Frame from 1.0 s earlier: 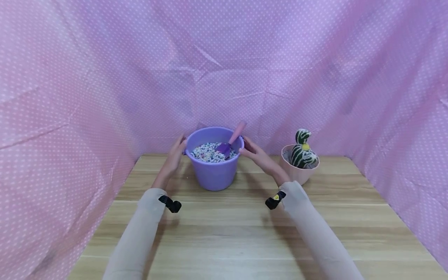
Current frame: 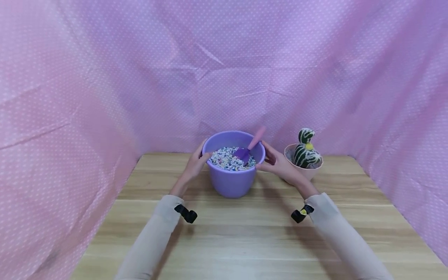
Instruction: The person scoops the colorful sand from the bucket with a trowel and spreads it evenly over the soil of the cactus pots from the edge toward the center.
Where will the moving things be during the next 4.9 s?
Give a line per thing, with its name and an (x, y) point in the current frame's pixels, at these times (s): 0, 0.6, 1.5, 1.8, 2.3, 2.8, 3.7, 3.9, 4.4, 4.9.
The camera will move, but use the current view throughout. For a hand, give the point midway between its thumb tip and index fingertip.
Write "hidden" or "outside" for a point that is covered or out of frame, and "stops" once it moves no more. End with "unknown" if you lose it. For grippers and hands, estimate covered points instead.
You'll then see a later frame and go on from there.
purple trowel with pink handle: (249, 149) (249, 149) (249, 149) (249, 149) (249, 149) (262, 156) (252, 147) (251, 146) (245, 146) (238, 148)
left hand: (206, 145) (205, 143) (205, 144) (206, 133) (253, 135) (262, 147) (250, 141) (247, 138) (237, 137) (226, 138)

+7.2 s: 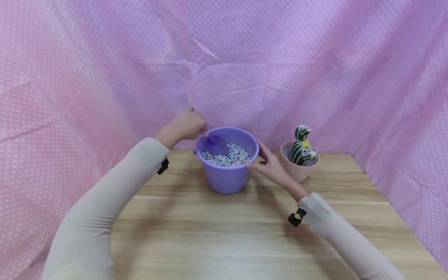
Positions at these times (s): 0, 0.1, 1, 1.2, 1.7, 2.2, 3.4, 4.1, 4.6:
purple trowel with pink handle: (208, 137) (205, 135) (203, 136) (203, 136) (204, 146) (202, 144) (213, 151) stops
left hand: (203, 135) (201, 134) (199, 132) (197, 133) (196, 140) (193, 140) (207, 151) stops

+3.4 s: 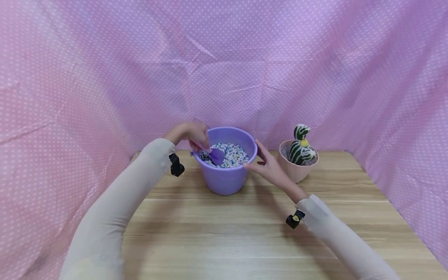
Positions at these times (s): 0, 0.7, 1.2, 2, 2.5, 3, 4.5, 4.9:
right hand: (249, 152) (249, 153) (249, 152) (249, 152) (249, 152) (249, 151) (300, 135) (321, 148)

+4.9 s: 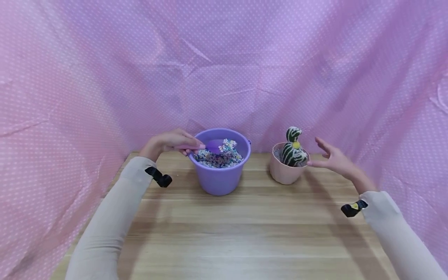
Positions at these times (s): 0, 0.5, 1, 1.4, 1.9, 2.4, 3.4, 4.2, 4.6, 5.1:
purple trowel with pink handle: (208, 148) (208, 148) (207, 148) (208, 147) (207, 143) (226, 137) (243, 142) (246, 144) (248, 144) (250, 143)
cactus in a pink pot: (289, 159) (289, 160) (288, 161) (284, 164) (280, 168) stops
left hand: (199, 148) (199, 149) (199, 148) (199, 149) (199, 145) (216, 138) (236, 142) (240, 143) (243, 144) (245, 142)
right hand: (313, 149) (300, 156) (298, 157) (295, 160) (290, 164) stops

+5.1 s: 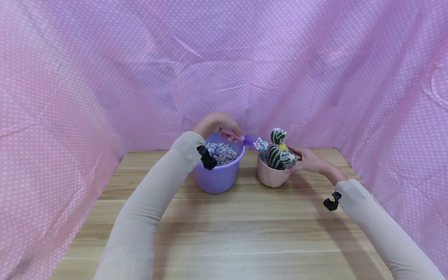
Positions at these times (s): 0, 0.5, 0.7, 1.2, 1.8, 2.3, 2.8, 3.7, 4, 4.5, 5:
purple trowel with pink handle: (245, 140) (248, 141) (248, 140) (248, 141) (250, 142) (250, 142) (249, 143) (251, 142) (253, 141) (248, 138) (225, 127)
left hand: (240, 139) (244, 140) (245, 140) (245, 141) (246, 142) (245, 143) (245, 144) (243, 142) (245, 141) (244, 138) (220, 128)

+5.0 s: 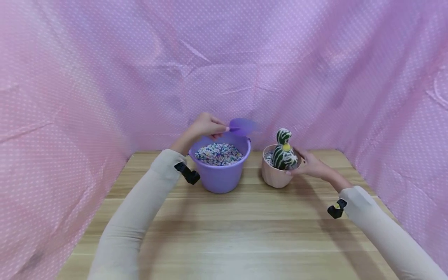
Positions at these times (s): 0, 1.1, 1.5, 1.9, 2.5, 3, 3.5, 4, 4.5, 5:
purple trowel with pink handle: (231, 128) (199, 129) (203, 132) (201, 131) (206, 138) (210, 141) (208, 148) stops
left hand: (226, 129) (192, 130) (193, 129) (194, 127) (198, 134) (205, 139) (202, 149) (202, 151) stops
right hand: (290, 157) (240, 146) stops

